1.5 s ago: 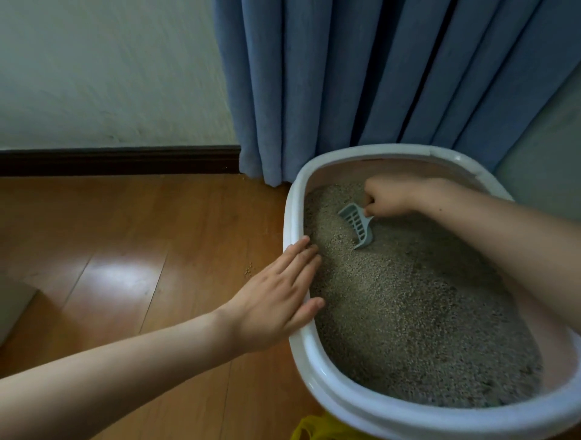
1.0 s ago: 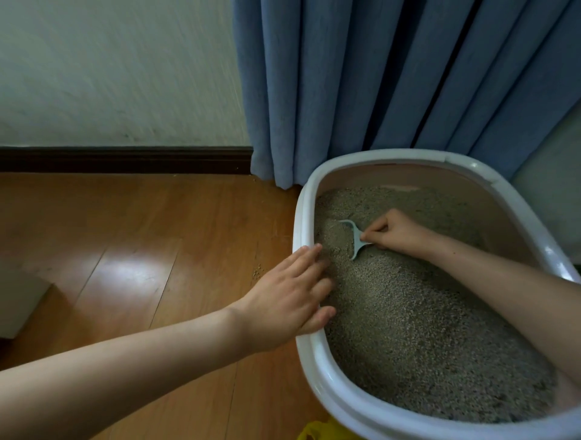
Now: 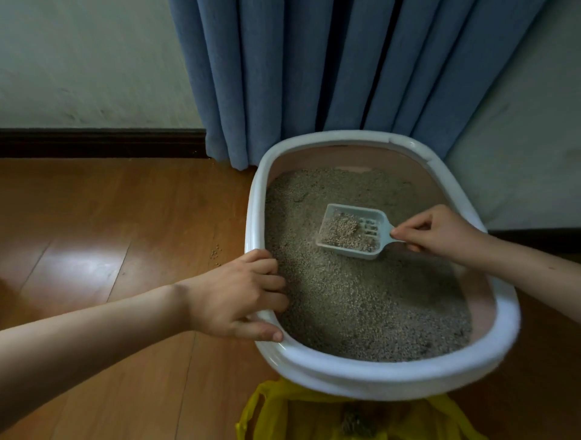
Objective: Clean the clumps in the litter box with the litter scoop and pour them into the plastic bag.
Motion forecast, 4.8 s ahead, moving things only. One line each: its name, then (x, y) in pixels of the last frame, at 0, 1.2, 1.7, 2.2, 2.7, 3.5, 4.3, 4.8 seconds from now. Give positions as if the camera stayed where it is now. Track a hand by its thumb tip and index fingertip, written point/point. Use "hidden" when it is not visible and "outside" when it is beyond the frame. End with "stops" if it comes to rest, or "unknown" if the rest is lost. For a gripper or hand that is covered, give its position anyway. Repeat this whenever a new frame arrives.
light blue slotted litter scoop: (368, 232) (408, 294) outside outside outside outside outside (435, 277)
left hand: (289, 328)/(278, 311) (295, 356)/(277, 342) (294, 359)/(278, 338) (293, 358)/(281, 336) stops
right hand: (388, 232)/(393, 245) (441, 293)/(443, 310) (438, 413)/(444, 428) outside outside (440, 434)/outside (457, 438)/outside (468, 273)/(462, 279)

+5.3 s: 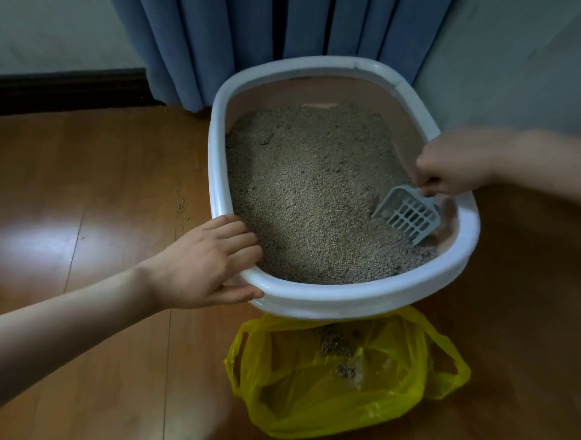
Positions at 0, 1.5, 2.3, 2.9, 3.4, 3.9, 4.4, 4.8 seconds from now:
light blue slotted litter scoop: (411, 212) (316, 252) (348, 205) (368, 225) (371, 227) (359, 313) (364, 376) (374, 354)
right hand: (416, 189)/(439, 187) (312, 244)/(315, 251) (377, 202)/(371, 208) (399, 220)/(394, 228) (406, 219)/(403, 229) (400, 292)/(388, 293) (389, 355)/(416, 382) (419, 359)/(422, 383)

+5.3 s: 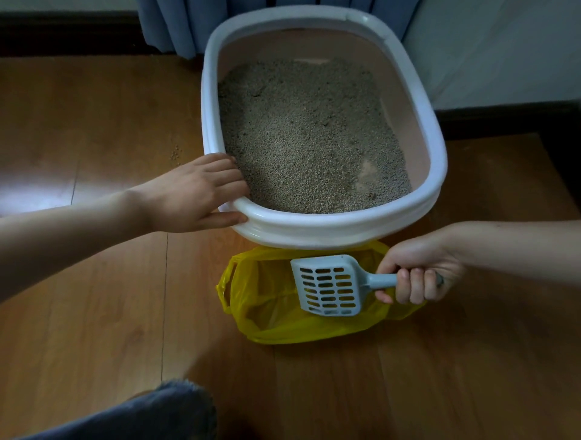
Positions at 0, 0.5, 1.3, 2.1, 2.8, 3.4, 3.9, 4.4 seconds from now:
light blue slotted litter scoop: (342, 284) (352, 253) (356, 124) (370, 135) (305, 129) (293, 141) (286, 123) (302, 126)
left hand: (251, 212)/(238, 196) (250, 210)/(238, 198) (268, 148)/(260, 161) (225, 179)/(222, 135) (235, 199)/(234, 172) (235, 195)/(238, 176) (238, 200)/(238, 175) (240, 199)/(234, 179)
right hand: (373, 278)/(381, 299) (372, 231)/(400, 245) (384, 123)/(392, 134) (382, 130)/(396, 135) (306, 132)/(316, 138) (284, 125)/(300, 143) (299, 108)/(315, 129) (328, 115)/(345, 139)

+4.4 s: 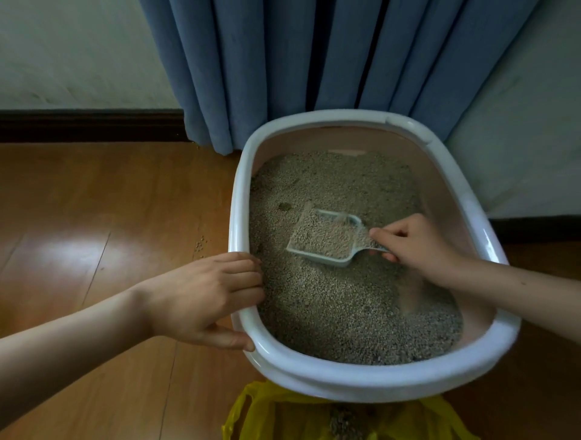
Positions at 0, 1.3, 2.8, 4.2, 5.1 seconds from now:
light blue slotted litter scoop: (338, 237) (361, 240) (347, 226) (355, 257) (348, 296)
right hand: (367, 227)/(388, 258) (400, 253)/(399, 275) (377, 215)/(369, 230) (394, 243)/(392, 264) (388, 281)/(385, 305)

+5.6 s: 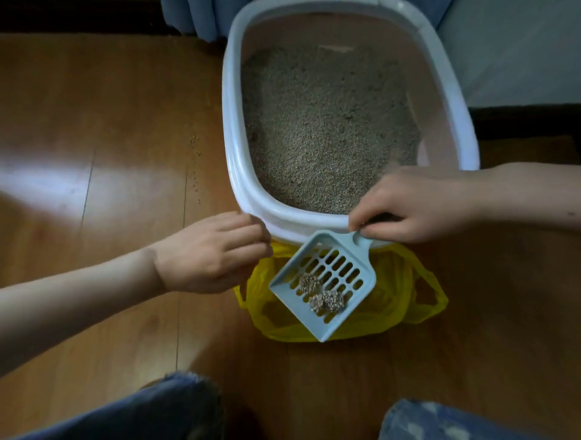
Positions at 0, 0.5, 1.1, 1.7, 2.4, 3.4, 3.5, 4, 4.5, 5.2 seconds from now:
light blue slotted litter scoop: (332, 277) (351, 287) (354, 281) (383, 101) (364, 91) (285, 64) (271, 80) (313, 123) (352, 55) (382, 66)
left hand: (258, 259)/(270, 246) (250, 304)/(266, 296) (260, 292)/(267, 292) (267, 189)/(259, 169) (268, 178)/(259, 170) (246, 179)/(257, 152) (243, 172)/(253, 147) (249, 172)/(258, 160) (256, 153)/(260, 150) (254, 143)/(259, 146)
right hand: (356, 230)/(348, 235) (358, 246)/(387, 239) (378, 254)/(404, 258) (391, 92)/(407, 79) (368, 86)/(372, 83) (334, 37)/(313, 36) (309, 56)/(301, 60) (343, 107)/(333, 107) (398, 48)/(386, 52) (408, 58)/(413, 62)

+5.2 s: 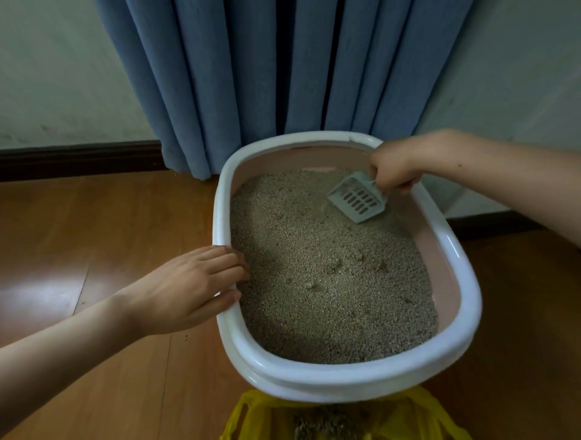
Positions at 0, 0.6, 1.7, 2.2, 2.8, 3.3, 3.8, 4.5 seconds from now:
light blue slotted litter scoop: (361, 195) (388, 248) (314, 262) (343, 280) (338, 290) (332, 279) outside outside
left hand: (241, 290)/(248, 284) (243, 308)/(248, 287) (236, 316)/(247, 295) (250, 364)/(253, 321) (252, 360)/(252, 325) (251, 369)/(255, 328) outside outside
right hand: (384, 188)/(389, 191) (395, 239)/(411, 245) (334, 259)/(345, 274) (364, 271)/(382, 289) (362, 279)/(383, 300) (361, 272)/(382, 294) (358, 404)/(393, 422) outside

